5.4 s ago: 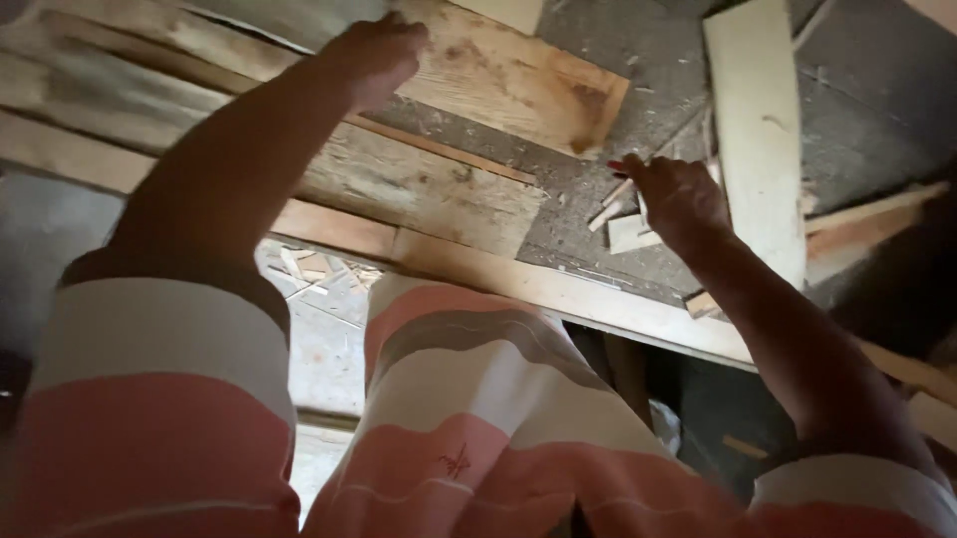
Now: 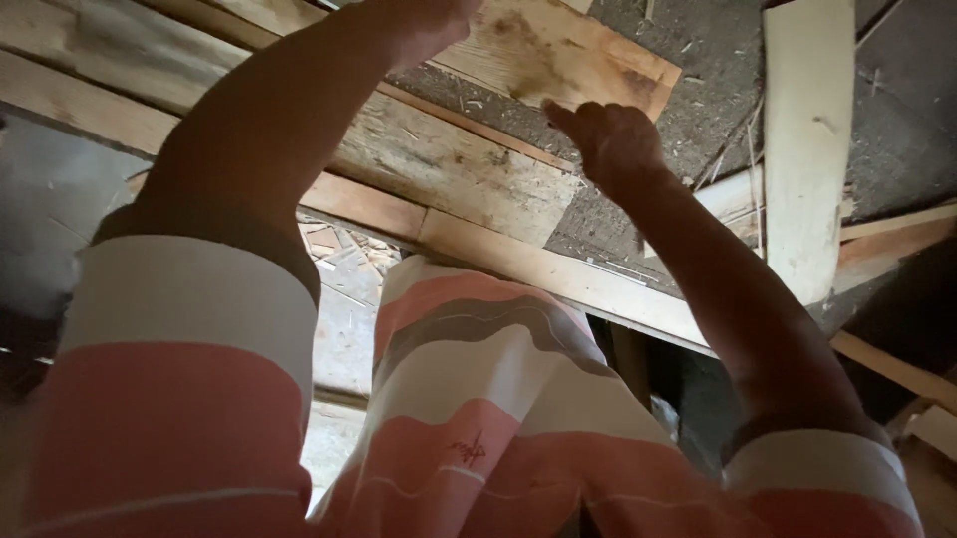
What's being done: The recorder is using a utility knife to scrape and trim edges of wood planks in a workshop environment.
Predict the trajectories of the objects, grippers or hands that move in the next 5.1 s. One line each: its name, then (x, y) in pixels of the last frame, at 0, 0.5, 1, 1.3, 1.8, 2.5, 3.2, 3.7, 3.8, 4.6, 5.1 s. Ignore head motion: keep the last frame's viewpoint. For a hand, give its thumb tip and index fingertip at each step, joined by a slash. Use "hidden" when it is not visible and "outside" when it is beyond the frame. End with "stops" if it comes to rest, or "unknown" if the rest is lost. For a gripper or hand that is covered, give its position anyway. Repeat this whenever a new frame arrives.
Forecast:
red utility knife: (556, 121) (583, 117) (634, 150) (660, 172) (752, 206) (567, 89) (529, 89) (525, 66) (527, 67) (373, 180) (520, 284)
thin wood sliver: hidden hidden (540, 108) (540, 108) (540, 108) (540, 108) (540, 108) (541, 85) (542, 87) hidden hidden
right hand: (589, 126)/(548, 104) (620, 131)/(579, 109) (654, 166)/(616, 139) (685, 183)/(647, 158) (731, 216)/(725, 192) (564, 86)/(565, 87) (525, 87)/(528, 77) (529, 65)/(530, 65) (532, 67)/(530, 72) (373, 197)/(376, 185) (502, 281)/(506, 283)

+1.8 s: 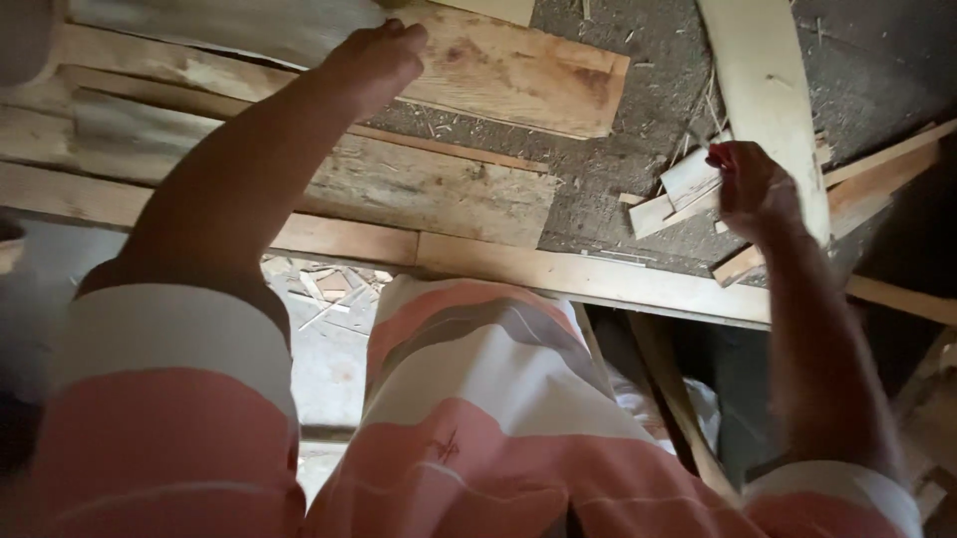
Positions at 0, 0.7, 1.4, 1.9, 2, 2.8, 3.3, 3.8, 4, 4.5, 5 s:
red utility knife: (718, 158) (513, 100) (478, 109) (469, 90) (471, 91) (359, 225) (520, 287) (616, 300) (707, 318) (867, 400) outside
thin wood sliver: (493, 121) (493, 121) (493, 121) (483, 103) (485, 104) hidden hidden hidden hidden hidden hidden
left hand: (393, 85)/(393, 75) (344, 155)/(337, 126) (374, 132)/(351, 74) (368, 143)/(371, 108) (356, 140)/(359, 102) (106, 135)/(126, 138) (391, 226)/(386, 222) (456, 232)/(455, 224) (507, 223)/(508, 212) (581, 205)/(603, 158) (585, 210)/(614, 152)
right hand: (701, 173)/(688, 152) (510, 98)/(511, 98) (475, 108)/(475, 98) (472, 88)/(473, 88) (475, 89)/(476, 94) (362, 240)/(363, 229) (502, 289)/(506, 290) (605, 288)/(602, 289) (708, 300)/(699, 296) (879, 380)/(884, 377) outside/(954, 387)

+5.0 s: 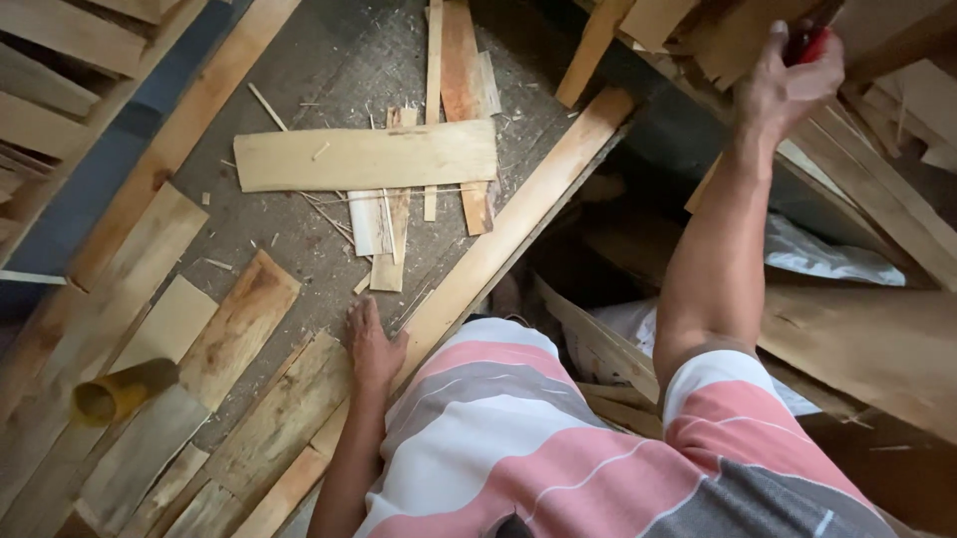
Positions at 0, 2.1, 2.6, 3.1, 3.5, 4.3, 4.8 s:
red utility knife: (812, 45) hidden hidden outside outside (400, 243) (358, 231)
left hand: (404, 332)/(364, 297) (412, 324)/(373, 291) (415, 325)/(374, 292) (419, 327)/(378, 296) (424, 320)/(380, 292) (418, 301)/(386, 284) (394, 286)/(388, 280)

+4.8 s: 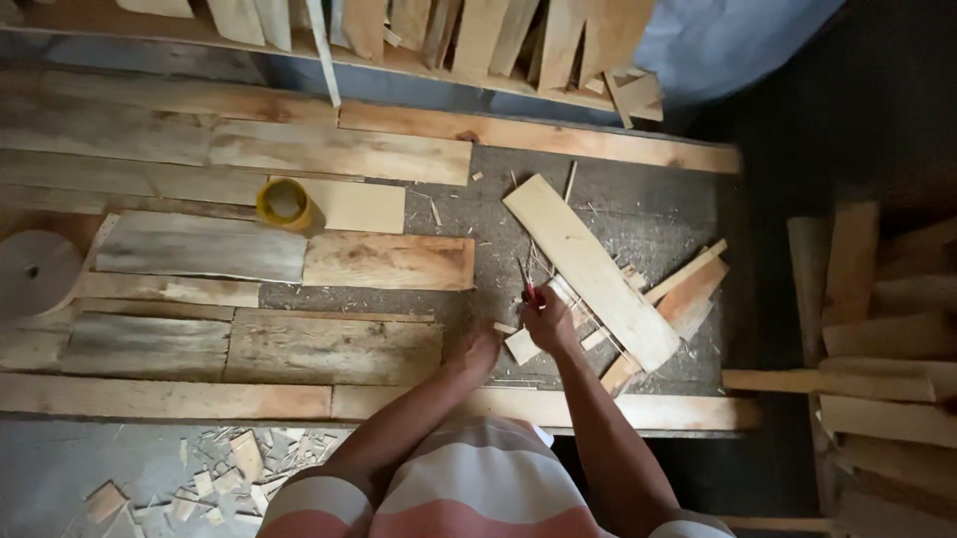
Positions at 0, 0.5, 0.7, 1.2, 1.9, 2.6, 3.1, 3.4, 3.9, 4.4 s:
red utility knife: (532, 294) (518, 299) (515, 298) (510, 299) (507, 296) (504, 303) (510, 314) (507, 313) (509, 316) (518, 320)
left hand: (487, 344)/(485, 336) (484, 361)/(486, 347) (487, 365)/(485, 343) (480, 369)/(482, 347) (487, 371)/(482, 346) (492, 370)/(486, 342) (498, 371)/(487, 339) (501, 367)/(483, 332) (503, 369)/(487, 335) (501, 383)/(494, 343)
right hand: (522, 306)/(529, 298) (508, 308)/(518, 296) (507, 307)/(516, 297) (499, 310)/(511, 298) (491, 312)/(510, 296) (503, 305)/(505, 297) (509, 303)/(505, 295) (505, 306)/(504, 297) (509, 303)/(504, 297) (517, 305)/(520, 298)

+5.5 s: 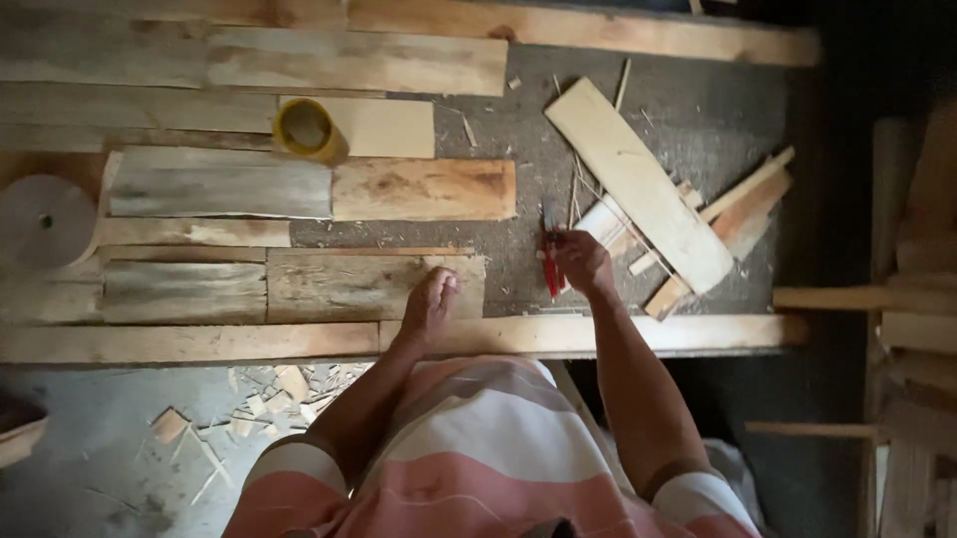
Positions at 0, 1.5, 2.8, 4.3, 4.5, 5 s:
red utility knife: (550, 262) (703, 239) (600, 265) (665, 257) (688, 246) (734, 244)
wide pale wood plank: (639, 185) (619, 174) (563, 174) (632, 208) (668, 204) (707, 214)
short white wood scrap: (601, 223) (601, 223) (601, 223) (710, 229) hidden hidden
tan wood scrap: (622, 244) (622, 244) (622, 244) (707, 258) (703, 252) (599, 260)
long narrow wood strip: (715, 209) (715, 209) (715, 209) (754, 186) hidden hidden
reddish-brown wood scrap: (733, 227) (733, 227) (733, 227) (735, 217) (730, 203) (714, 228)
left hand: (452, 278)/(455, 281) (520, 305)/(512, 281) (544, 224)/(538, 214) (564, 267)/(556, 265) (564, 278)/(566, 277) (538, 267)/(532, 263)
right hand: (558, 248)/(562, 236) (658, 261)/(699, 240) (566, 275)/(582, 256) (630, 244)/(628, 252) (661, 236)/(660, 239) (705, 237)/(705, 239)

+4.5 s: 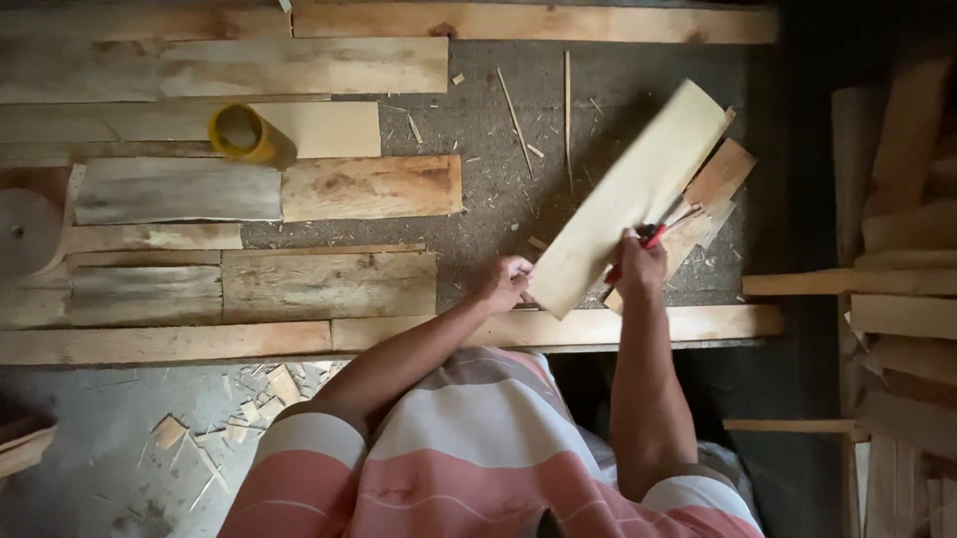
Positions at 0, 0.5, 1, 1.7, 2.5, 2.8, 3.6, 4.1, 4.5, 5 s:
red utility knife: (646, 241) (701, 236) (664, 222) (521, 214) (499, 203) (498, 208) (494, 222) stops
wide pale wood plank: (628, 199) (677, 207) (677, 211) (652, 189) stops
tan wood scrap: (673, 247) (572, 258) (572, 258) hidden hidden hidden hidden hidden hidden hidden
reddish-brown wood scrap: (706, 194) (700, 221) (697, 239) (697, 239) (697, 239) (697, 239) hidden hidden hidden hidden
left hand: (530, 277)/(533, 276) (501, 267)/(496, 264) (410, 275)/(411, 272) (338, 293)/(335, 289) (215, 313)/(192, 327) (236, 313)/(191, 342) (236, 320)/(183, 350) (240, 320)/(188, 352) (253, 322)/(197, 349) (256, 323)/(207, 350)
right hand: (626, 231)/(625, 234) (676, 230)/(678, 233) (644, 220)/(657, 213) (513, 224)/(530, 208) (488, 212)/(514, 195) (448, 141)/(464, 133) outside outside outside outside

